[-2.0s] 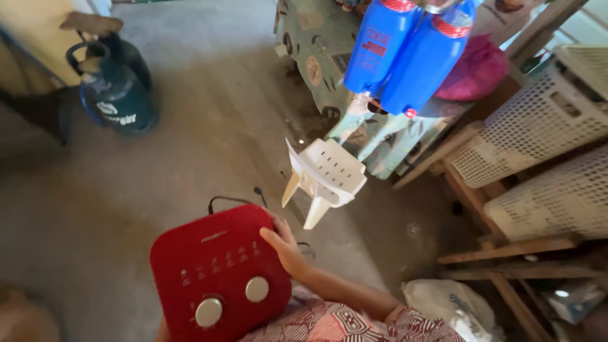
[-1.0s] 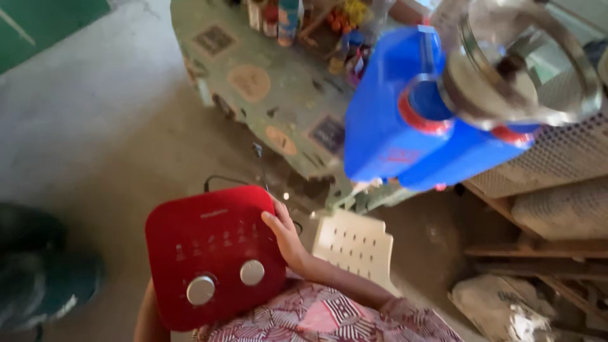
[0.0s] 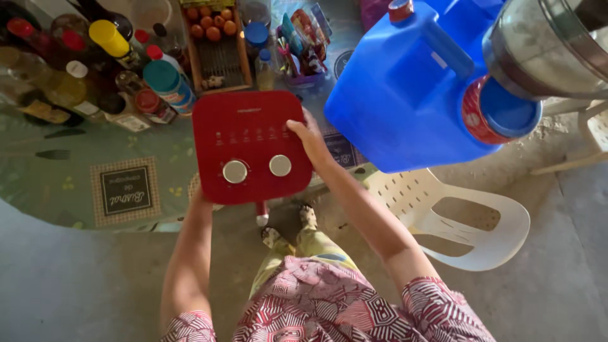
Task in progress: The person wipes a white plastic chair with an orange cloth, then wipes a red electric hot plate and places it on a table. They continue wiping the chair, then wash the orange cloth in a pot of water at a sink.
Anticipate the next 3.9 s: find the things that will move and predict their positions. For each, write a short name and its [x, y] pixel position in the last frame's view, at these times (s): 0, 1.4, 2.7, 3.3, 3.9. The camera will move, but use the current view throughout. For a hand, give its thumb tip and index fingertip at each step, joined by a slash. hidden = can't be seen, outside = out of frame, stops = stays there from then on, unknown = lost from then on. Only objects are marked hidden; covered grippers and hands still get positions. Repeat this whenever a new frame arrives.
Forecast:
red air fryer with two knobs: [252, 147] [251, 144] [243, 132] [251, 131] [297, 104]
left hand: [227, 158]/[227, 143] [275, 235]/[271, 236] [220, 195]/[219, 187] [231, 140]/[242, 137] [262, 119]/[271, 114]
right hand: [290, 122]/[287, 104] [274, 108]/[277, 91] [321, 123]/[308, 120] [306, 122]/[288, 116] [354, 103]/[335, 104]

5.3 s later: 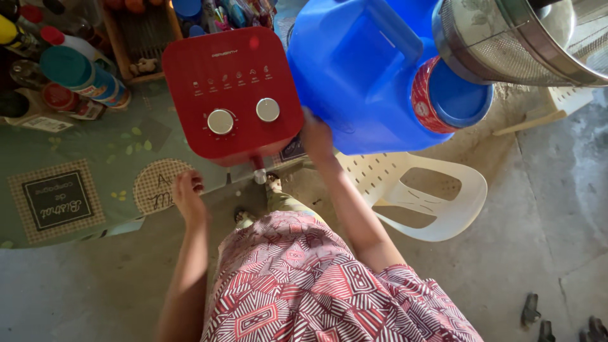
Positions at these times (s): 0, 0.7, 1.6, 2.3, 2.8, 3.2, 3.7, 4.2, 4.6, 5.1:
left hand: [186, 175]/[197, 177] [329, 157]/[307, 127] [324, 150]/[328, 150] [284, 180]/[290, 169] [233, 215]/[240, 203] [203, 237]/[209, 223] [216, 226]/[223, 214] [230, 216]/[237, 203] [215, 218]/[222, 207] [233, 214]/[240, 203]
right hand: [302, 122]/[299, 109] [306, 124]/[302, 98] [308, 140]/[306, 126] [306, 150]/[307, 124] [303, 139]/[303, 128] [294, 122]/[292, 109] [312, 142]/[317, 126] [308, 147]/[320, 131] [289, 143]/[292, 134] [315, 150]/[316, 143]

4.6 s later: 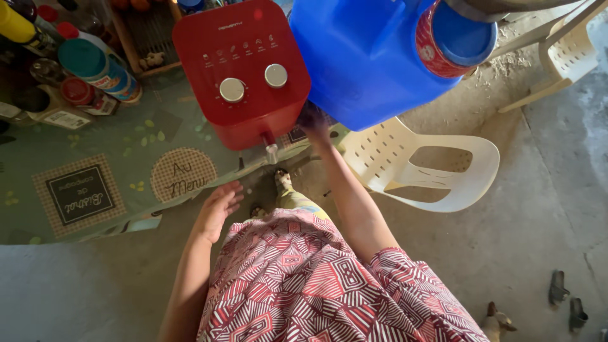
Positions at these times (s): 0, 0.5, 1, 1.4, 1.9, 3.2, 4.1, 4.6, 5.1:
left hand: [231, 194]/[236, 185] [248, 188]/[254, 178] [325, 192]/[329, 186] [496, 268]/[515, 246] [528, 208]/[530, 194] outside outside outside outside
right hand: [295, 121]/[297, 112] [322, 127]/[322, 121] [368, 177]/[363, 171] [534, 238]/[509, 219] outside outside outside outside outside

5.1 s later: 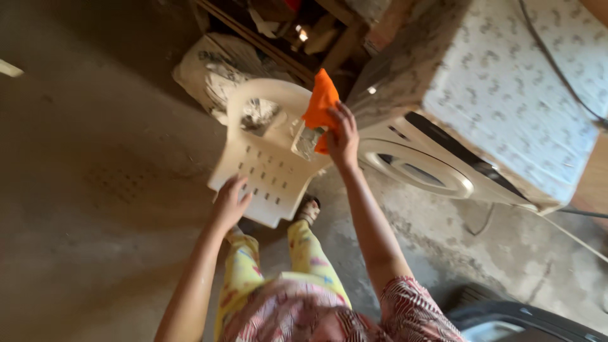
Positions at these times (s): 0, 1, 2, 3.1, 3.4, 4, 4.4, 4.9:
white plastic chair: [271, 157] [281, 150] [281, 156] [283, 161] [282, 154] [272, 162] stops
orange cloth: [322, 105] [345, 146] [244, 176] [274, 170] [271, 186] [293, 170] [285, 193] [304, 178]
left hand: [249, 195]/[245, 180] [286, 87]/[286, 84] [198, 206]/[189, 202] [218, 188]/[208, 196] [221, 183]/[208, 193] [233, 187]/[209, 192] [235, 190]/[208, 193] [234, 192]/[212, 193]
right hand: [335, 132]/[333, 110] [338, 164]/[336, 152] [248, 197]/[241, 185] [276, 183]/[272, 172] [274, 195]/[272, 185] [288, 183]/[292, 169] [279, 205]/[282, 191] [299, 194]/[299, 181]

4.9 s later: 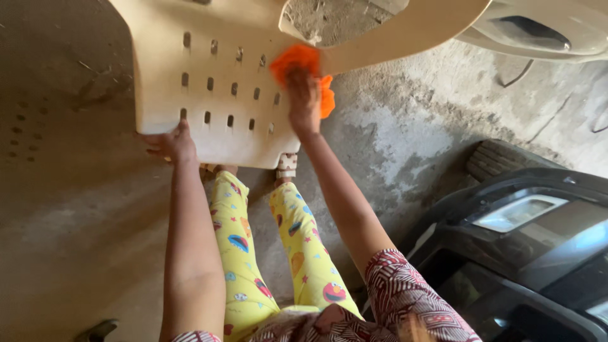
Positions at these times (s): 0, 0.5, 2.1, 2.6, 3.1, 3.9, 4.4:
white plastic chair: [237, 62] [237, 57] [237, 46] stops
orange cloth: [302, 74] [262, 85] [421, 30] [340, 64] [283, 48] [172, 18] [242, 46]
left hand: [184, 119]/[144, 128] [183, 116]/[152, 124] [246, 150]/[207, 110] [248, 148]/[208, 107] [246, 150]/[207, 110] [246, 149]/[208, 110] [246, 148]/[213, 112]
right hand: [295, 99]/[290, 76] [253, 106]/[235, 84] [387, 56]/[393, 31] [327, 82]/[324, 63] unknown

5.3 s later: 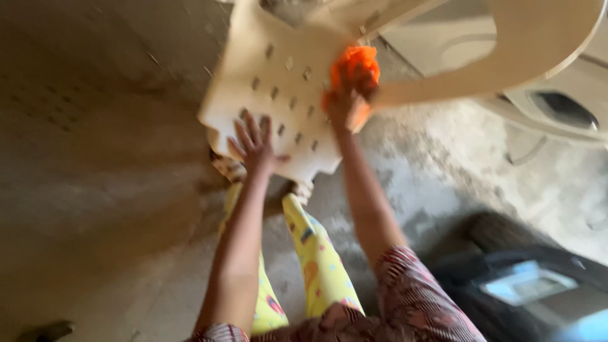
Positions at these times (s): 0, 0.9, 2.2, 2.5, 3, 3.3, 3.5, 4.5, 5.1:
white plastic chair: [304, 71] [304, 71] [316, 120] [205, 179] outside hidden hidden hidden hidden
orange cloth: [353, 78] [325, 164] [75, 179] outside hidden hidden hidden hidden hidden
left hand: [290, 162]/[265, 122] [280, 163]/[258, 136] outside/[22, 89] outside unknown
right hand: [328, 97]/[343, 77] [315, 181]/[316, 163] outside [251, 25]/[286, 9] unknown

